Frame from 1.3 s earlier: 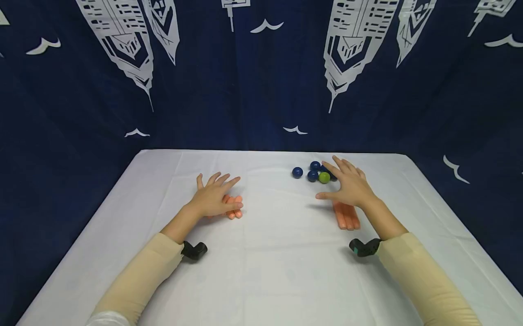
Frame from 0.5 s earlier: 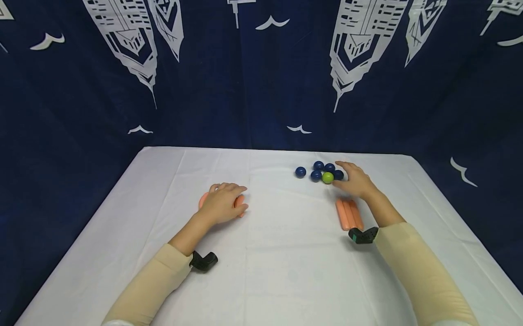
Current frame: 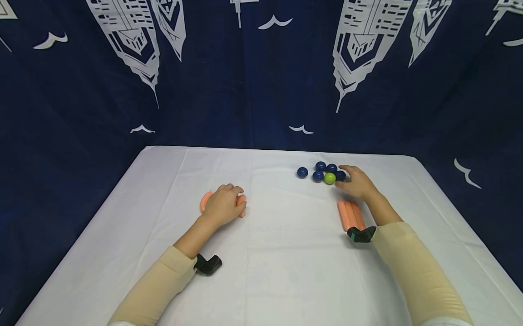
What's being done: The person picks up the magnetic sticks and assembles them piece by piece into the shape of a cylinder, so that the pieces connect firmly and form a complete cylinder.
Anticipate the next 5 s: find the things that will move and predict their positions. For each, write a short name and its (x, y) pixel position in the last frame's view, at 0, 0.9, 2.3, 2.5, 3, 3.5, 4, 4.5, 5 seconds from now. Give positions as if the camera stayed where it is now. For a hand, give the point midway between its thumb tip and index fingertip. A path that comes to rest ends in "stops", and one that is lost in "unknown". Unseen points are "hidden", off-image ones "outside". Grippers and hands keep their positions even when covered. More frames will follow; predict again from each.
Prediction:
curved peach magnetic stick: (242, 203) (247, 203) (255, 196) (256, 196) (259, 196) (263, 195) (271, 195) (278, 196) (278, 198)
dark blue magnetic ball: (341, 176) (341, 175) (340, 176) (337, 179) (329, 184) (315, 190) (301, 194) (294, 196) (293, 199)
left hand: (248, 197) (249, 207) (264, 196) (264, 196) (269, 195) (273, 195) (282, 195) (288, 196) (286, 198)
right hand: (343, 175) (346, 174) (346, 176) (343, 179) (335, 184) (321, 191) (307, 196) (298, 198) (297, 200)

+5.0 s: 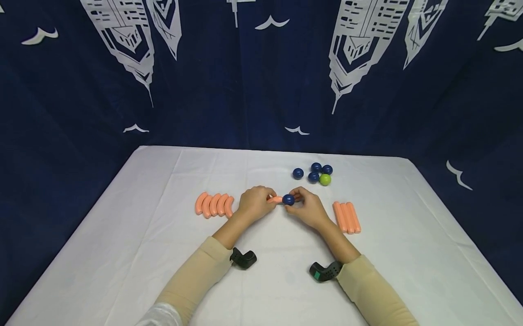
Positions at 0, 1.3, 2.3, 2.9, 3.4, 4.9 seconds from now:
left hand: (282, 199) (277, 197) (279, 195) (279, 196) (253, 199) (239, 201)

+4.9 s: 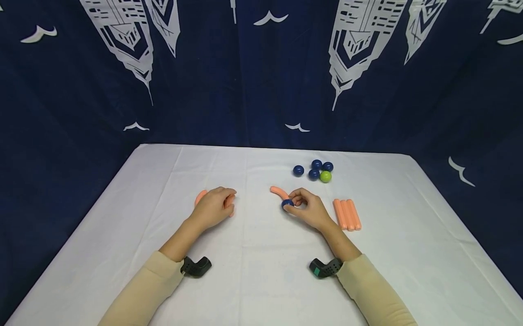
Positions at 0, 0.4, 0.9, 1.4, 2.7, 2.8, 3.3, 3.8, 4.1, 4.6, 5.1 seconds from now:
curved peach magnetic stick: (229, 203) (235, 202) (236, 194) (250, 204) (272, 213) (273, 213) (275, 213) stops
left hand: (239, 199) (243, 198) (246, 193) (258, 195) (273, 208) (274, 208) (275, 209) (275, 209) (281, 212) (283, 216) (284, 216)

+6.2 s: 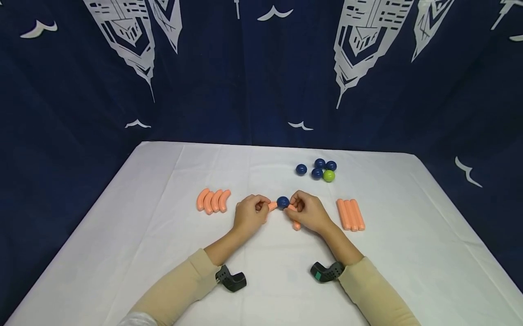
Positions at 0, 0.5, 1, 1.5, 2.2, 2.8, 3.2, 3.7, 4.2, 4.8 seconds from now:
curved peach magnetic stick: (295, 212) (297, 205) (297, 197) (290, 199) (287, 198) stops
curved peach magnetic stick: (270, 207) (274, 222) (284, 219) (281, 223) stops
dark blue magnetic ball: (283, 203) (280, 204) (280, 200) (274, 203) stops
right hand: (294, 208) (294, 203) (302, 197) (296, 198) (297, 196) (312, 183) (333, 174) (335, 172) (335, 175) (333, 183)

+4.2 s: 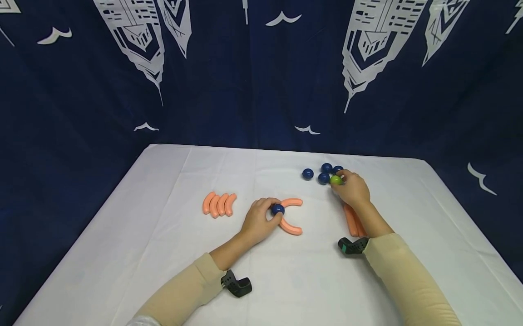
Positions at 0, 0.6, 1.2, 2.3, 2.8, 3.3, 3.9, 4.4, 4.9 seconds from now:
lime green magnetic ball: (336, 181) (334, 188) (322, 196) (310, 204) (309, 205) (309, 204) (304, 200) stops
right hand: (342, 180) (340, 188) (326, 197) (314, 205) (314, 205) (314, 205) (315, 202) (315, 203) (320, 195)

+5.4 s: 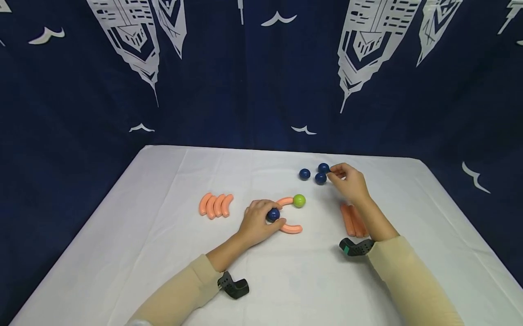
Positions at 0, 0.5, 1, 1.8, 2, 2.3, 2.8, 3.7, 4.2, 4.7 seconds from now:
dark blue magnetic ball: (335, 171) (335, 171) (335, 170) (337, 170) (340, 170) (343, 171) (338, 178) (322, 192) (311, 212) (308, 222)
right hand: (336, 172) (341, 166) (341, 171) (344, 171) (347, 171) (351, 172) (345, 178) (328, 193) (316, 214) (313, 224)

